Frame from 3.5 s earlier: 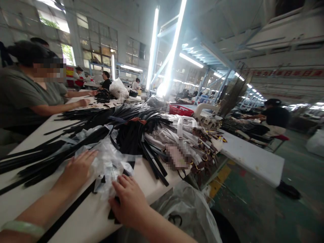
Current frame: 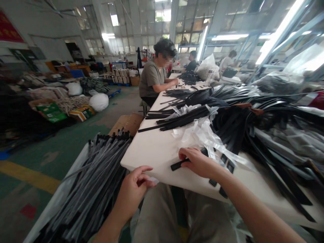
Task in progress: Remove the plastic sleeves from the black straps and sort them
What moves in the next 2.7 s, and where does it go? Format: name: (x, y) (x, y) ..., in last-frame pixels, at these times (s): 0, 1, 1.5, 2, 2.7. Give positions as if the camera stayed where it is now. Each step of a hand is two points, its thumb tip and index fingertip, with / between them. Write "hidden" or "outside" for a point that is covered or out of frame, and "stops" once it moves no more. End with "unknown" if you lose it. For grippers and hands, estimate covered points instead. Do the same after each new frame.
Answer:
black strap: (188, 160) (195, 167) (188, 174) (167, 192) (164, 196)
clear plastic sleeve: (151, 180) (154, 184) (158, 192) (145, 199) (146, 204)
left hand: (154, 181)/(152, 170) (157, 185)/(156, 172) (155, 195)/(159, 181) (149, 200)/(152, 185) (151, 209)/(156, 191)
right hand: (183, 165)/(181, 163) (172, 180)/(168, 185) (168, 187)/(172, 190) (170, 184)/(173, 187) (167, 188)/(170, 191)

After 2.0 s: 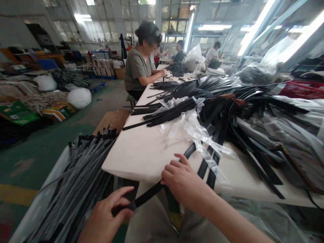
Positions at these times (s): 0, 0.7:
black strap: (158, 188) (154, 193)
left hand: (134, 207)/(139, 189) (136, 217)/(143, 194)

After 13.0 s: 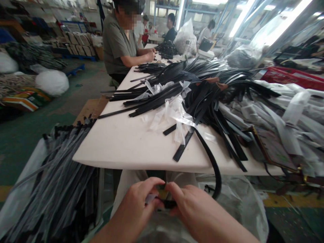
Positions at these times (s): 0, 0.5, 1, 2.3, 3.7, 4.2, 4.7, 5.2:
black strap: (215, 169) (204, 172) (163, 140) (171, 50) (145, 53) (129, 97) (133, 99) (116, 123)
clear plastic sleeve: (151, 199) (144, 197) (145, 139) (143, 67) (109, 83) (104, 117) (109, 120) (118, 121)
left hand: (152, 201)/(162, 186) (148, 196)/(160, 186) (151, 143)/(156, 136) (153, 75)/(157, 74) (140, 72)/(155, 38) (128, 112)/(144, 84) (130, 116)/(140, 83) (135, 115)/(143, 83)
right hand: (181, 207)/(174, 202) (179, 201)/(181, 205) (172, 138)/(175, 143) (184, 61)/(182, 70) (152, 22)/(166, 36) (130, 84)/(141, 94) (142, 85)/(154, 92) (148, 83)/(160, 91)

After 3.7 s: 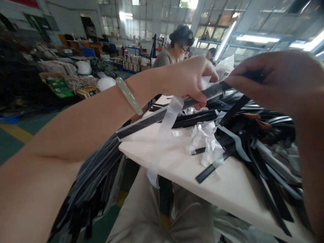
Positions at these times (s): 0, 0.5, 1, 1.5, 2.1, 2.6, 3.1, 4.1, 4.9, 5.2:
black strap: (210, 93) (186, 115) (183, 117) (162, 130) (155, 148) (157, 147) (70, 138) hidden hidden hidden
clear plastic sleeve: (177, 105) (163, 124) (161, 126) (164, 128) (165, 140) (153, 151) (63, 148) hidden hidden hidden
clear plastic sleeve: hidden hidden hidden hidden hidden hidden hidden (221, 145) (206, 126) (203, 126)
left hand: (207, 105)/(219, 86) (185, 126)/(198, 110) (180, 128)/(191, 107) (182, 128)/(192, 106) (184, 132)/(195, 119) (146, 158)/(144, 163) (82, 131)/(77, 141) (234, 132)/(226, 135) (209, 128)/(201, 121) (204, 127)/(197, 121)
right hand: (223, 81)/(227, 85) (190, 108)/(194, 116) (195, 109)/(202, 116) (198, 108)/(206, 116) (186, 117)/(191, 124) (170, 126)/(176, 133) (191, 148)/(189, 148) (207, 156)/(209, 162) outside outside

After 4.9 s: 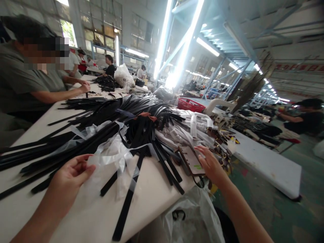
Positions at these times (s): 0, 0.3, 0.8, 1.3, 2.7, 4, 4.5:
left hand: (100, 166)/(93, 157) (96, 165)/(89, 158) (94, 164)/(89, 158) (94, 165)/(89, 158) (93, 163)/(87, 158) stops
right hand: (200, 157)/(196, 149) (210, 155)/(208, 148) (189, 148)/(184, 146) (186, 150)/(181, 147) (192, 152)/(185, 146) (187, 152)/(181, 146) (186, 152)/(181, 146)

